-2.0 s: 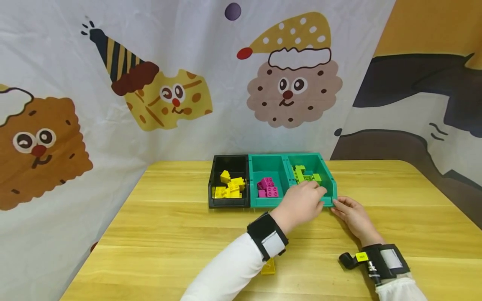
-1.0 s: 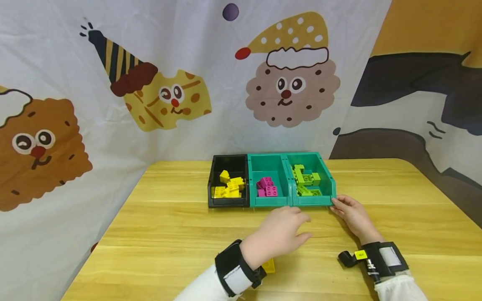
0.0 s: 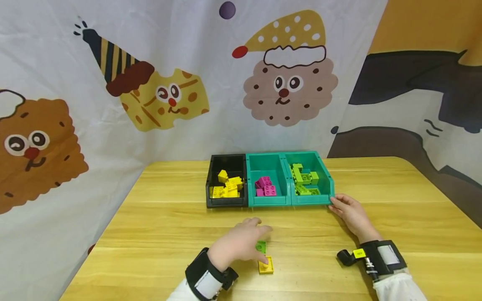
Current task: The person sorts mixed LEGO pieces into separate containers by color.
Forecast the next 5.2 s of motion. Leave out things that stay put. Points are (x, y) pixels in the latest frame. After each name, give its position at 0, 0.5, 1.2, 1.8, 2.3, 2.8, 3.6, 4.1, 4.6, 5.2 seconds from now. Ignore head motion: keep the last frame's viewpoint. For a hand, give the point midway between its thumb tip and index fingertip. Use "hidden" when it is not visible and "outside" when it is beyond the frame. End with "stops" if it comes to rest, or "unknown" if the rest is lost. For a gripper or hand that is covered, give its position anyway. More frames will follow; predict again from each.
flat lime green LEGO plate: (260, 247) (258, 248) (259, 243) (260, 224) (272, 211) (290, 194) (304, 178) hidden hidden hidden
left hand: (274, 248) (267, 251) (262, 247) (266, 226) (278, 213) (290, 195) (304, 181) (305, 188) (310, 188) (309, 187)

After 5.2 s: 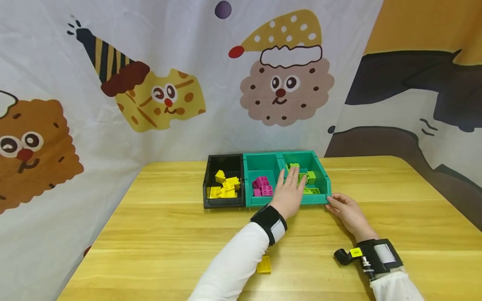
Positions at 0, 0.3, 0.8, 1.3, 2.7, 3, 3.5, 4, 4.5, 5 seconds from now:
square yellow LEGO piece: (264, 265) (264, 265) (264, 265) (264, 265) (264, 265) (266, 267) (268, 269) (268, 269) (267, 265) (265, 255)
left hand: (306, 187) (303, 188) (305, 195) (303, 206) (275, 274) (272, 275) (271, 270) (270, 269) (269, 266) (269, 259)

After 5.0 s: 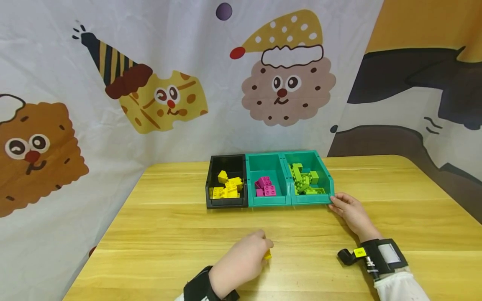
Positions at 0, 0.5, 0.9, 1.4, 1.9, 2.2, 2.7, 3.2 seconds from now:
square yellow LEGO piece: (267, 254) (266, 246) (253, 214) (235, 184) (229, 185) (230, 183) hidden hidden
left hand: (272, 258) (270, 249) (259, 214) (238, 185) (231, 183) (231, 180) (230, 184) (233, 180)

